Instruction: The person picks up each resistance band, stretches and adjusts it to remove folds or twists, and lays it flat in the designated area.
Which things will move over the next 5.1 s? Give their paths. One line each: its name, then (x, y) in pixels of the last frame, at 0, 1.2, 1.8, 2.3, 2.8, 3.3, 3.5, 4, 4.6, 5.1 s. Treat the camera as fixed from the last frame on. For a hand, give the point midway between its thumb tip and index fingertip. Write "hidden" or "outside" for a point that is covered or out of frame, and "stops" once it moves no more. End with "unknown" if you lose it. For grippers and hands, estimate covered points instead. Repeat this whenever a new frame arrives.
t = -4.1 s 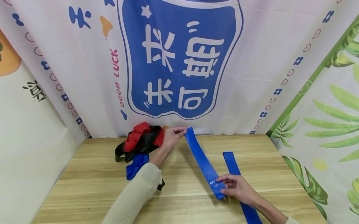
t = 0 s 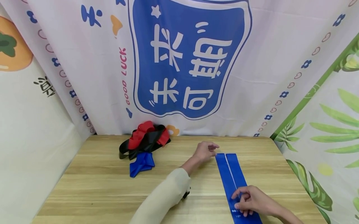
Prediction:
left hand: (212, 151) (188, 150) (165, 150) (150, 151) (140, 154) (136, 159) stops
right hand: (228, 202) (205, 178) (191, 171) (180, 167) (170, 163) (160, 161) (157, 160) (150, 159) (145, 159) (150, 155)

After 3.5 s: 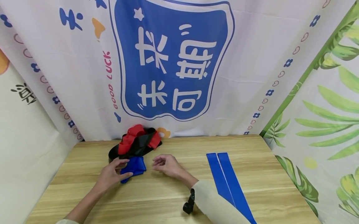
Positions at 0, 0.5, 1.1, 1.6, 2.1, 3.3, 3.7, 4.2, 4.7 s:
blue resistance band: (135, 167) (135, 166) (135, 167) (136, 166) (141, 162) (157, 160) (162, 160) (166, 158) (166, 159)
left hand: (126, 167) (127, 168) (128, 168) (127, 167) (130, 160) (134, 160) (136, 163) (134, 161) (133, 160)
right hand: (148, 164) (141, 164) (136, 164) (141, 160) (148, 153) (167, 139) (174, 137) (179, 142) (183, 146)

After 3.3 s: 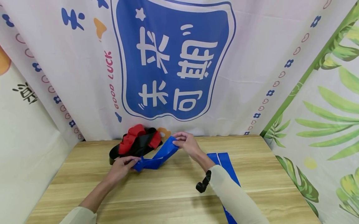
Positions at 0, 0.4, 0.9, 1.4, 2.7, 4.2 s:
blue resistance band: (159, 159) (164, 159) (167, 158) (168, 159) (171, 159) (187, 166)
left hand: (134, 160) (137, 163) (135, 161) (134, 160) (136, 157) (152, 151)
right hand: (168, 139) (175, 137) (180, 141) (184, 146) (196, 154) (209, 175)

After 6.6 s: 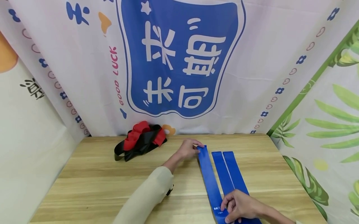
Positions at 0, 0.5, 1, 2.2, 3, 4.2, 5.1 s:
left hand: (197, 150) (200, 152) (201, 154) (199, 151) (181, 147) (141, 139) (121, 132)
right hand: (219, 215) (220, 217) (220, 218) (214, 205) (199, 181) (174, 156) (153, 152)

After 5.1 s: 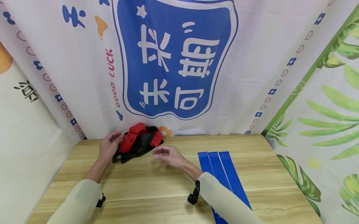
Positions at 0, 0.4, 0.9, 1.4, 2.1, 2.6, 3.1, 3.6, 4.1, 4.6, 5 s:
red resistance band: (133, 135) (133, 135) (133, 135) (133, 136) (134, 137) (137, 139) (142, 142) (148, 141) (152, 144) (156, 141) (155, 140)
left hand: (117, 134) (117, 135) (119, 135) (121, 136) (124, 137) (124, 137) (127, 135) (135, 136) (142, 138) (135, 132) (130, 129)
right hand: (149, 153) (142, 151) (136, 147) (130, 144) (135, 146) (140, 144) (146, 143) (150, 141) (150, 138) (159, 137) (164, 139)

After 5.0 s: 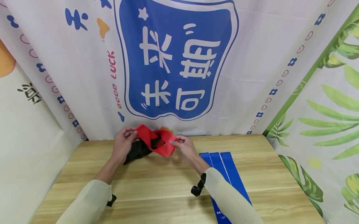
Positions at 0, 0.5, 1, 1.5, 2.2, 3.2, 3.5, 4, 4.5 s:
red resistance band: (157, 141) (159, 138) (161, 139) (162, 140) (165, 142) (168, 150) (170, 150) (174, 149) (176, 152)
left hand: (132, 130) (129, 127) (130, 126) (131, 126) (132, 128) (139, 133) (141, 132) (144, 132) (145, 132)
right hand: (166, 140) (173, 138) (178, 141) (181, 147) (188, 147) (192, 147) (194, 148) (195, 157) (197, 165)

